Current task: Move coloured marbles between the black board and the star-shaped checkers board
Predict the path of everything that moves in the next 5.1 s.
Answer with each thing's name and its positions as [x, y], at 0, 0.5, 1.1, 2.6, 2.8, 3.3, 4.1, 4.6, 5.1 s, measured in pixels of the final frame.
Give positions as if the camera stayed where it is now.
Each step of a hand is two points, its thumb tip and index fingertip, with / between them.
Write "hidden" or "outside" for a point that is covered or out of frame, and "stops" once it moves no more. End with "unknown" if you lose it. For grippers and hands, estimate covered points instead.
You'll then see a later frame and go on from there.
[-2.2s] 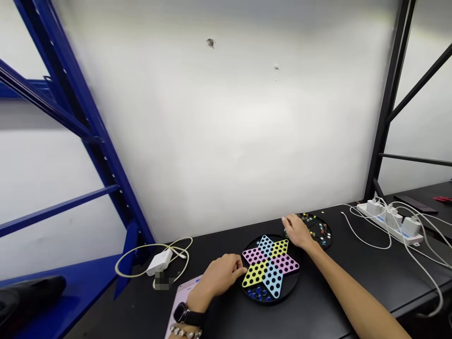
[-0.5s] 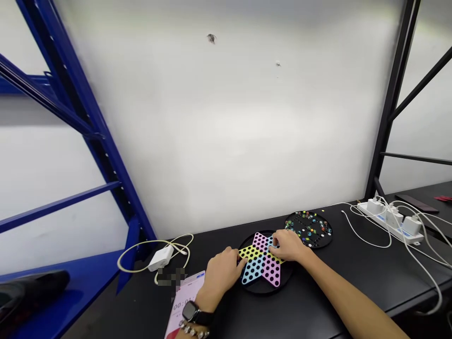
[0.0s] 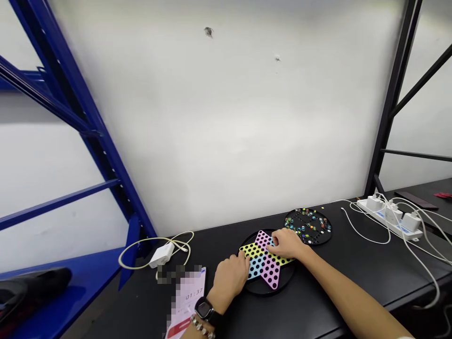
left hand: [245, 260]/[244, 263] [245, 254]/[241, 262] [258, 245]/[260, 251] [254, 258]/[253, 259] [261, 289]/[258, 279] [261, 291]/[263, 289] [259, 295]/[267, 290] [259, 295]/[264, 290] [265, 253]/[266, 244]
right hand: [270, 247]/[277, 248] [269, 246]/[277, 248] [255, 234]/[251, 257] [266, 221]/[277, 234] [270, 220]/[279, 232] [268, 223]/[276, 234] [267, 226]/[273, 237] [259, 234]/[263, 248] unknown

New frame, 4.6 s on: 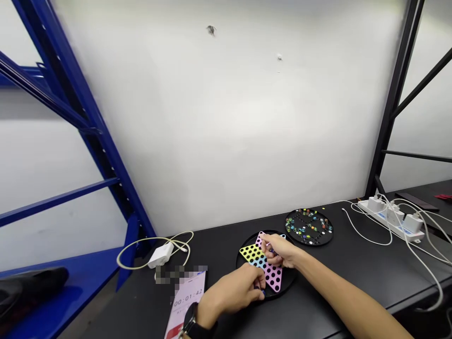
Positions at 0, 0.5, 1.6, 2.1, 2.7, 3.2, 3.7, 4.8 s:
star-shaped checkers board: [267, 262] [267, 262] [261, 245] stops
left hand: [260, 296]/[265, 291] [266, 253]/[267, 244] [264, 295]/[264, 248] [267, 280]/[266, 243] [235, 240]/[243, 236] [261, 231]/[263, 229] [290, 250]/[293, 237] [273, 262]/[277, 256]

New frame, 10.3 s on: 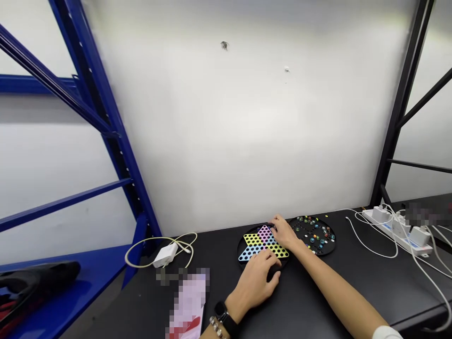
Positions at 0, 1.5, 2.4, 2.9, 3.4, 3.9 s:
left hand: [278, 274]/[281, 270] [278, 221]/[276, 221] [285, 235]/[286, 236] [268, 232]/[269, 235] [269, 229]/[270, 232] [280, 234]/[279, 244]
right hand: [274, 228]/[269, 225] [316, 220]/[311, 218] [315, 217]/[311, 218] [308, 226]/[309, 230] [297, 229]/[294, 229] [291, 231]/[287, 230]

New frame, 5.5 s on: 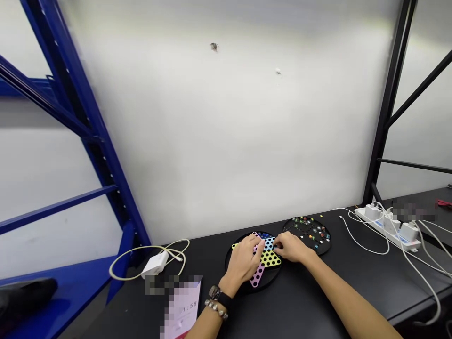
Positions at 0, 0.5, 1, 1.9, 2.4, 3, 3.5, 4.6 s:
right hand: [276, 251]/[273, 249] [322, 229]/[320, 225] [317, 236]/[321, 236] [276, 246]/[276, 245] [283, 233]/[281, 230] [308, 223]/[304, 218] [306, 222]/[303, 221] [311, 222]/[310, 222]

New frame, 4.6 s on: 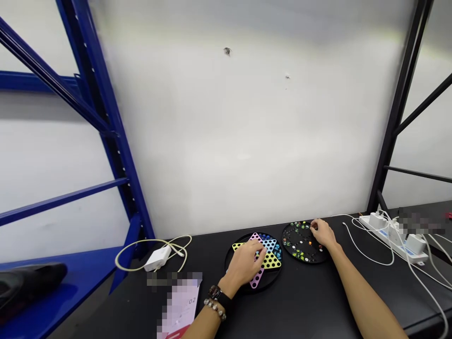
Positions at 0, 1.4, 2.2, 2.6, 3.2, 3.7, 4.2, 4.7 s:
left hand: [265, 247]/[263, 258] [265, 248]/[263, 258] [265, 250]/[263, 259] [265, 249]/[264, 259] [255, 238]/[254, 249] stops
right hand: [313, 227]/[312, 227] [299, 224]/[299, 223] [288, 231]/[287, 234] [283, 237]/[283, 238] [257, 279]/[262, 279] [256, 283]/[252, 275] [270, 273]/[268, 270] [327, 249]/[326, 251]

